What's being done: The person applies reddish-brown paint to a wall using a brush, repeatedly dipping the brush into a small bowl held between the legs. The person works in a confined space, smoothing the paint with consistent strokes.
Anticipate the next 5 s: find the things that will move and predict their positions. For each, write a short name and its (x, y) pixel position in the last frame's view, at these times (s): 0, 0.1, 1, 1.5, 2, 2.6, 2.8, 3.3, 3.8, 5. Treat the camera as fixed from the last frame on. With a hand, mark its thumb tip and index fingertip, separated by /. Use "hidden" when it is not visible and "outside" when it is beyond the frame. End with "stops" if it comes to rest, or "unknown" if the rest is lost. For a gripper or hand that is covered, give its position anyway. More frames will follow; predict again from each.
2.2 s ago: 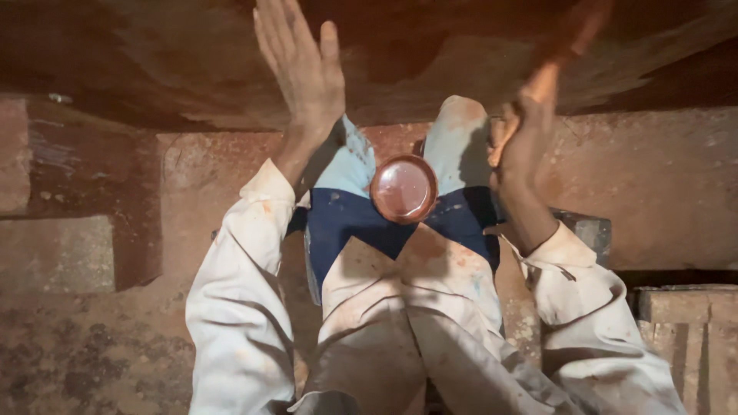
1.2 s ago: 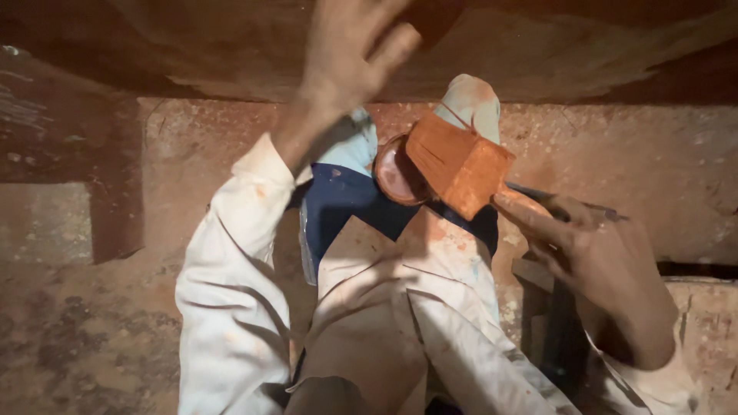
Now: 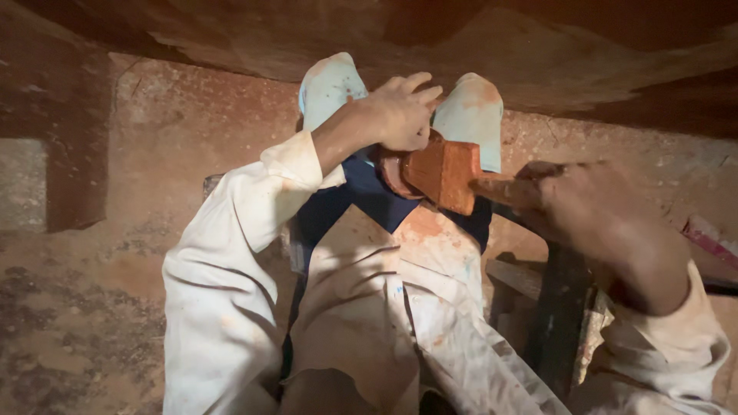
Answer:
wide paintbrush with orange handle: (468, 180) (462, 173) (446, 165) (435, 160) (429, 159) (428, 161) (431, 160) (430, 162) stops
left hand: (423, 139)/(417, 133) (408, 142)/(415, 137) (406, 139)/(418, 119) (395, 90)/(390, 94) (394, 87)/(382, 91) (393, 90)/(372, 85) (393, 92)/(373, 85) (395, 100)/(381, 93) (390, 103)/(375, 98) (390, 104)/(376, 96)
right hand: (545, 201)/(555, 204) (542, 189)/(559, 195) (497, 185)/(511, 176) (481, 178)/(494, 169) (460, 176)/(463, 170) (458, 179)/(473, 171) (465, 175)/(475, 169) (468, 172)/(473, 169) (458, 175)/(468, 174) (463, 178)/(463, 178)

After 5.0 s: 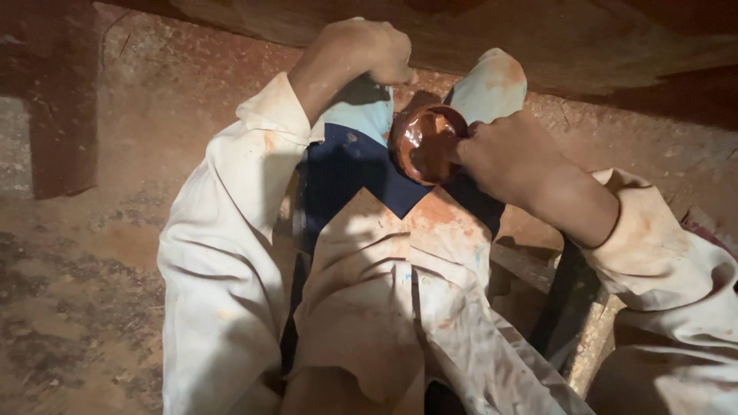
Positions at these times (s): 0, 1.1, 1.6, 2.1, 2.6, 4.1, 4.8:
left hand: (409, 79)/(393, 68) (405, 75)/(389, 71) (402, 72)/(391, 58) (398, 72)/(386, 65) (420, 87)/(405, 86) (406, 82)/(397, 82) (410, 85)/(397, 83)
right hand: (484, 165)/(483, 164) (459, 165)/(478, 176) (473, 164)/(490, 162) (489, 177)/(452, 144) (477, 159)/(488, 165) (472, 164)/(479, 172) (510, 180)/(479, 159)

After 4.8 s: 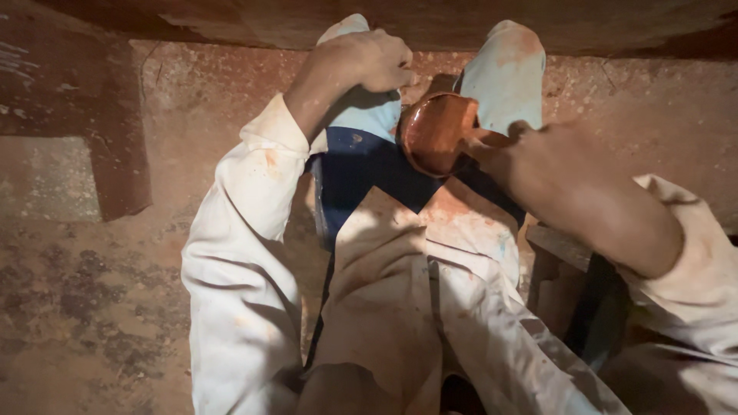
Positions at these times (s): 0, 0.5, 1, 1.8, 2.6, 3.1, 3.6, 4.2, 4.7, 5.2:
wide paintbrush with orange handle: (461, 137) (480, 166) (488, 187) (521, 163) (545, 132) outside outside outside outside outside
left hand: (411, 78)/(399, 76) (412, 80)/(400, 77) (413, 79)/(401, 72) (404, 75)/(397, 75) outside outside outside outside outside outside
right hand: (524, 164)/(490, 145) (553, 226)/(551, 228) (587, 262)/(580, 258) (600, 186)/(586, 160) (612, 165)/(591, 186) outside outside (458, 53)/outside (679, 59)/outside (536, 47)/outside

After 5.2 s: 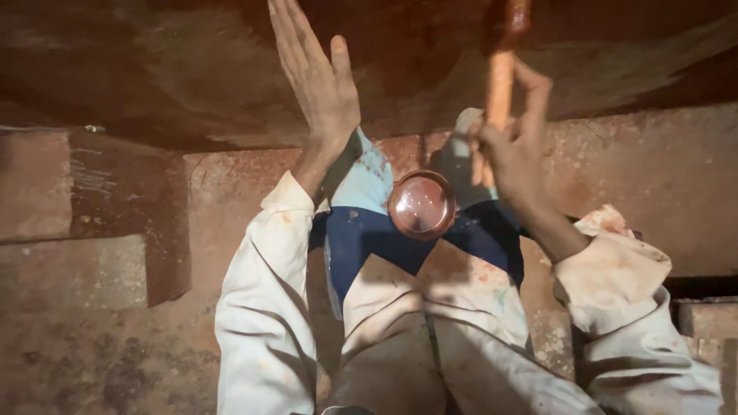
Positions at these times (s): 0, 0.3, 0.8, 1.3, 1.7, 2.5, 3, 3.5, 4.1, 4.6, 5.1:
wide paintbrush with orange handle: (504, 55) (446, 81) (667, 62) (439, 94) (562, 58) (440, 94) (612, 66) (451, 95) (546, 72) (554, 60) (502, 77)
left hand: (336, 38)/(285, 5) (339, 41)/(291, 7) (347, 40)/(300, 6) (348, 44)/(302, 7) (339, 41)/(293, 5) (368, 51)/(329, 10) (367, 47)/(322, 4) (375, 49)/(326, 2) (392, 60)/(348, 7) (390, 58)/(344, 7) (384, 53)/(337, 4)
right hand: (479, 129)/(514, 68) (450, 161)/(458, 82) (612, 116)/(674, 79) (439, 167)/(449, 99) (531, 125)/(562, 72) (454, 169)/(456, 108) (554, 136)/(614, 74) (458, 177)/(463, 101) (508, 137)/(548, 86) (515, 131)/(551, 74) (492, 151)/(511, 85)

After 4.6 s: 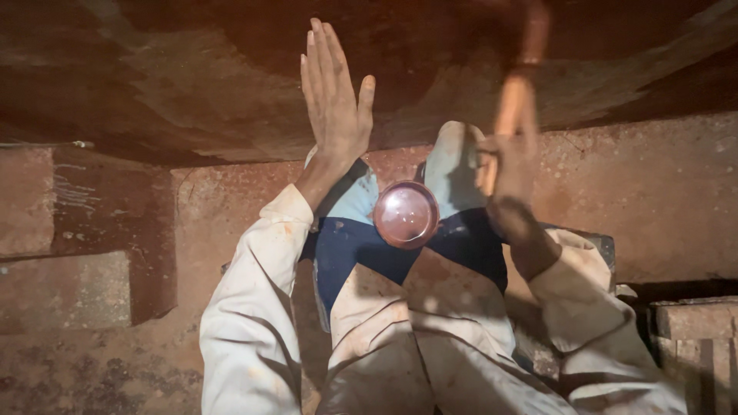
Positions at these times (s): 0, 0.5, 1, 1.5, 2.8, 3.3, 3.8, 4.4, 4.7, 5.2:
wide paintbrush with orange handle: (521, 76) (474, 92) (636, 67) (500, 82) (455, 88) (442, 83) (414, 123) (418, 54) (391, 75) (465, 94)
left hand: (370, 75)/(325, 28) (364, 70)/(318, 25) (362, 71)/(317, 25) (364, 72)/(318, 25) (368, 73)/(323, 24) (360, 68)/(315, 23) (351, 63)/(304, 17) (340, 61)/(293, 25) (323, 59)/(277, 23) (335, 64)/(288, 22)
right hand: (489, 142)/(520, 89) (468, 161)/(484, 100) (581, 118)/(634, 70) (493, 154)/(514, 91) (471, 136)/(457, 137) (462, 151)/(450, 160) (435, 164)/(435, 184) (451, 125)/(408, 110) (416, 146)/(392, 135) (458, 163)/(473, 109)

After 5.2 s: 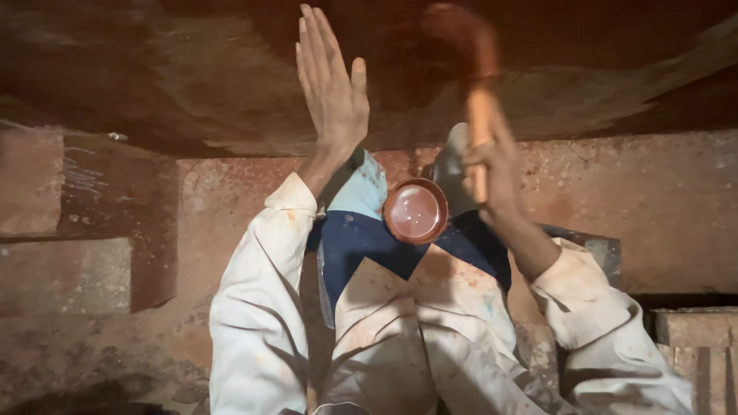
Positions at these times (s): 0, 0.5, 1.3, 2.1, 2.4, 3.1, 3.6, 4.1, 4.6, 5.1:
wide paintbrush with orange handle: (482, 92) (510, 88) (563, 80) (614, 80) (487, 84) (602, 83) (562, 76) (505, 85) (490, 90) (580, 80)
left hand: (358, 56)/(315, 12) (364, 59)/(323, 14) (372, 58)/(331, 10) (366, 61)/(327, 10) (372, 57)/(332, 6) (364, 61)/(321, 11) (367, 57)/(325, 4) (373, 65)/(331, 12) (371, 64)/(332, 11) (368, 59)/(327, 6)
right hand: (472, 160)/(488, 108) (487, 159)/(511, 104) (529, 135)/(556, 89) (556, 138)/(608, 87) (482, 155)/(501, 93) (560, 135)/(606, 80) (533, 136)/(561, 86) (490, 156)/(503, 100) (475, 155)/(487, 107) (531, 142)/(573, 89)

